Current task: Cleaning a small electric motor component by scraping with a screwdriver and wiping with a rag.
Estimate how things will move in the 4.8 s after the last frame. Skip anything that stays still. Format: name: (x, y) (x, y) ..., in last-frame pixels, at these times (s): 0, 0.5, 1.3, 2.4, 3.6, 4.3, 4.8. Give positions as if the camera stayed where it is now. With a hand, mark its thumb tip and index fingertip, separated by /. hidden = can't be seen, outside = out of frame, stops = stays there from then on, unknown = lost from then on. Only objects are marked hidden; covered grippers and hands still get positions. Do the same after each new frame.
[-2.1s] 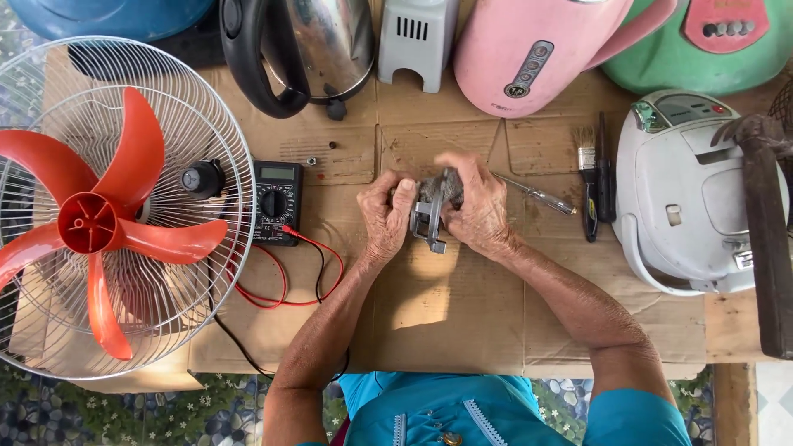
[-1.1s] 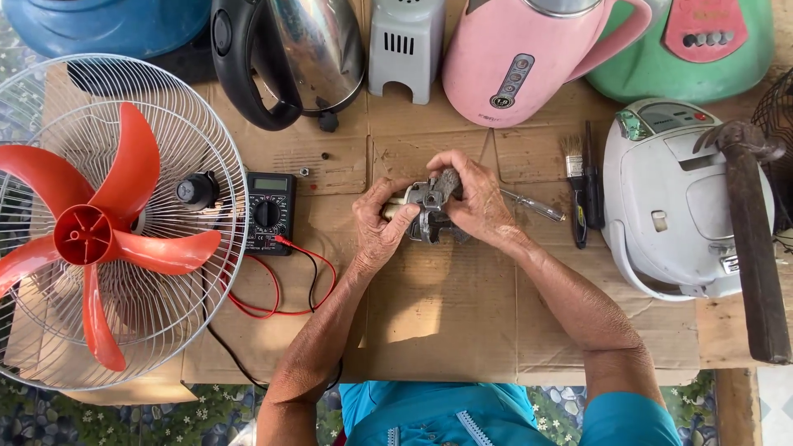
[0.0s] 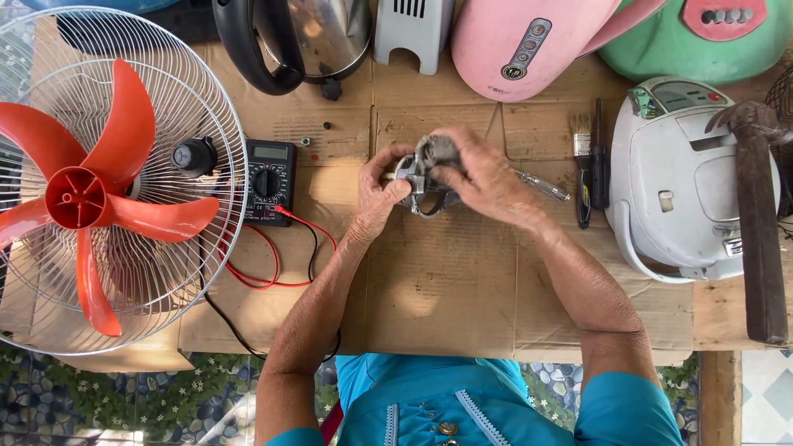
metal motor housing with white plastic gearbox: (419, 183) (414, 216) (415, 196) (410, 181) (406, 197) (400, 181) (417, 159)
gray rag: (439, 154) (425, 203) (442, 159) (463, 217) (488, 178) (444, 206) (470, 183)
left hand: (416, 186)/(417, 151) (413, 162)/(417, 188) (396, 152)/(408, 165) (376, 149)/(399, 158) (400, 151)/(412, 162) (367, 151)/(386, 154) (381, 149)/(380, 128)
right hand: (436, 168)/(435, 140) (443, 185)/(409, 178) (431, 169)/(418, 141) (427, 181)/(419, 169) (415, 190)/(407, 184) (436, 204)/(432, 187) (449, 170)/(451, 133)

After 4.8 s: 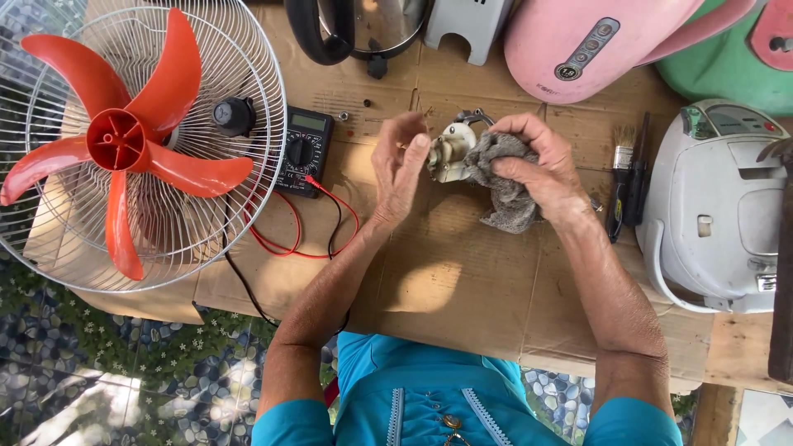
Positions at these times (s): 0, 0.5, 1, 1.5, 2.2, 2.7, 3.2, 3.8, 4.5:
metal motor housing with white plastic gearbox: (455, 149) (446, 151) (447, 170) (468, 175) (447, 146) (427, 126) (427, 135) (441, 144) (447, 151)
gray rag: (506, 180) (531, 149) (478, 129) (565, 113) (544, 125) (512, 181) (514, 149) (517, 185) (518, 208)
left hand: (421, 134)/(422, 113) (443, 160)/(431, 111) (472, 195)/(447, 113) (476, 212)/(464, 122) (455, 176)/(426, 102) (426, 140)/(402, 92) (412, 144)/(401, 96) (435, 166)/(424, 95) (446, 193)/(431, 97)
right hand: (486, 164)/(494, 127) (511, 130)/(516, 107) (480, 141)/(476, 113) (564, 112)/(590, 77) (545, 117)/(551, 89) (446, 193)/(440, 175) (492, 139)/(499, 127) (497, 122)/(482, 129) (503, 130)/(488, 128)

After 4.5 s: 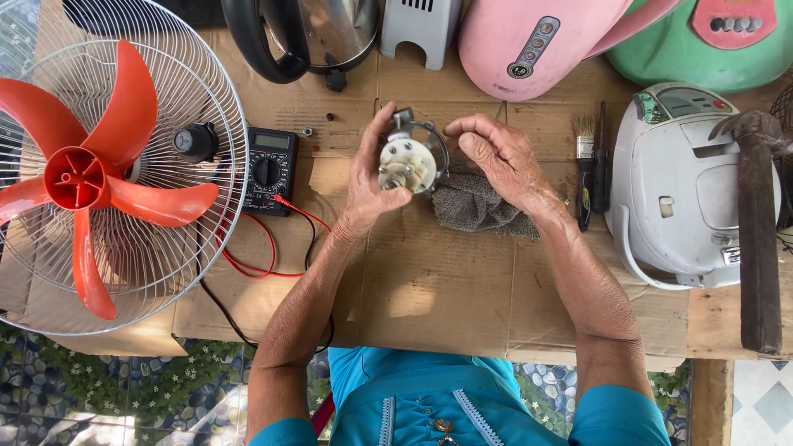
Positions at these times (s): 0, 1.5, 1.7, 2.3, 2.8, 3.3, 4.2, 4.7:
metal motor housing with white plastic gearbox: (410, 159) (429, 129) (411, 119) (414, 120) (411, 120) (419, 124) (427, 130) (426, 130)
left hand: (413, 200)/(389, 107) (408, 156)/(407, 141) (391, 147)/(394, 136) (399, 154)/(391, 150) (398, 154)/(390, 155) (403, 157)/(390, 149) (405, 160)/(395, 153) (410, 157)/(396, 153)
right hand: (463, 133)/(448, 132) (458, 137)/(454, 133) (450, 142)/(442, 127) (423, 159)/(426, 149) (429, 155)/(424, 147) (432, 160)/(424, 165) (435, 169)/(428, 172) (443, 171)/(428, 170)

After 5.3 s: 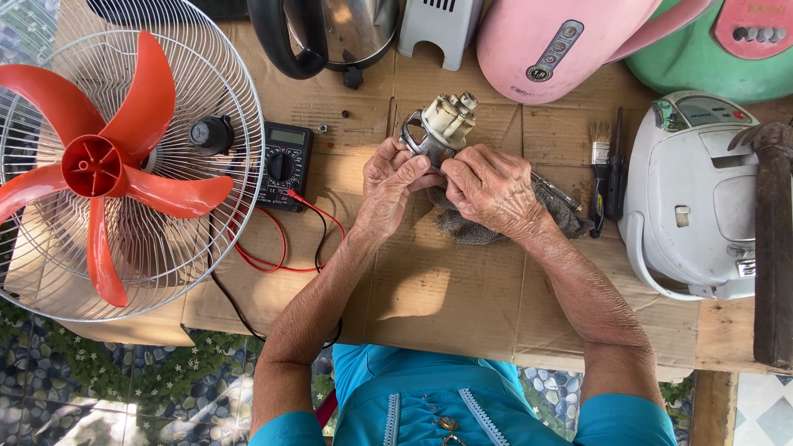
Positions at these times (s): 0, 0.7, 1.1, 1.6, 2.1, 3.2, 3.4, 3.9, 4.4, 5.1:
metal motor housing with white plastic gearbox: (440, 128) (433, 124) (432, 125) (433, 124) (446, 132) (452, 133) (451, 133) (417, 104) (417, 107) (424, 110)
left hand: (428, 156)/(412, 148) (421, 156)/(406, 148) (429, 157)/(414, 146) (428, 156)/(414, 145) (436, 163)/(423, 154) (438, 166)/(422, 154) (435, 163)/(421, 152) (402, 147)/(393, 131) (403, 143)/(398, 123) (410, 145)/(406, 125)
right hand: (449, 169)/(449, 170) (460, 156)/(454, 156) (447, 165)/(441, 166) (453, 162)/(438, 161) (453, 177)/(443, 173) (461, 179)/(456, 175) (468, 170)/(460, 166) (511, 98)/(503, 99) (531, 135)/(534, 127) (556, 129)/(549, 125)

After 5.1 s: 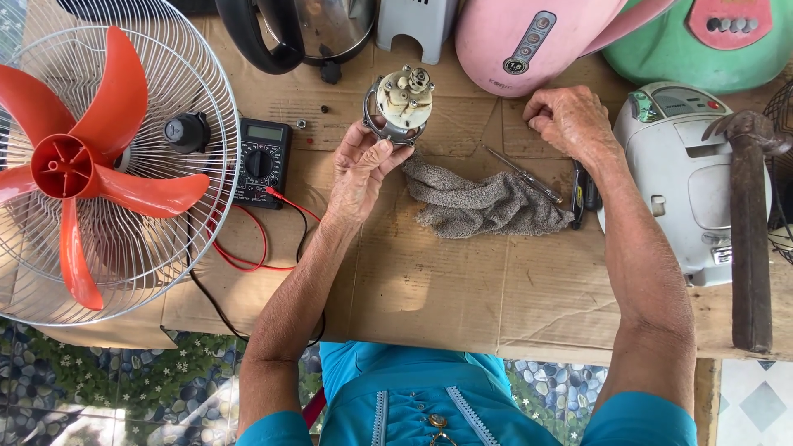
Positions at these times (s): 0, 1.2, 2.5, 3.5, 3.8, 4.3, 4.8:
metal motor housing with white plastic gearbox: (400, 105) (402, 106) (396, 104) (402, 105) (397, 133) (428, 142) (446, 179)
gray rag: (483, 203) (483, 203) (483, 203) (548, 123) (421, 116) (470, 123) (468, 149)
left hand: (387, 140)/(383, 120) (387, 142)/(383, 122) (383, 139)/(378, 120) (388, 140)/(383, 117) (412, 154)/(403, 127) (429, 167)/(423, 135) (441, 195)/(442, 173)
right hand: (534, 123)/(528, 119) (546, 122)/(552, 110) (498, 169)/(501, 146) (544, 158)/(586, 112) (446, 162)/(452, 125) (498, 136)/(511, 105) (462, 147)/(460, 105)

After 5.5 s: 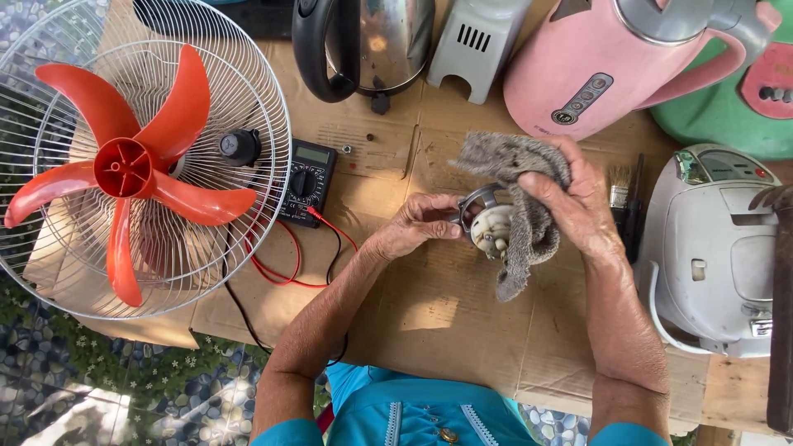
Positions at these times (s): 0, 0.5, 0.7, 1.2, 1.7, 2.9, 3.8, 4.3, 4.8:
metal motor housing with white plastic gearbox: (489, 223) (468, 174) (475, 189) (488, 228) (468, 206) (454, 188) (454, 254) (465, 244) (458, 231)
gray rag: (523, 198) (582, 147) (547, 160) (526, 186) (524, 172) (500, 194) (492, 232) (504, 233) (505, 234)
left hand: (468, 238)/(476, 213) (439, 202)/(449, 180) (446, 212)/(455, 183) (464, 233)/(474, 204) (442, 215)/(449, 192) (427, 207)/(433, 177) (421, 190)/(461, 167) (456, 202)/(453, 187) (416, 173)/(432, 167)
right hand: (517, 177)/(527, 146) (606, 146)/(623, 122) (563, 147)/(567, 128) (521, 167)/(530, 146) (516, 160)/(524, 137) (496, 177)/(493, 164) (466, 226)/(450, 207) (477, 213)/(464, 196) (487, 198)/(484, 188)

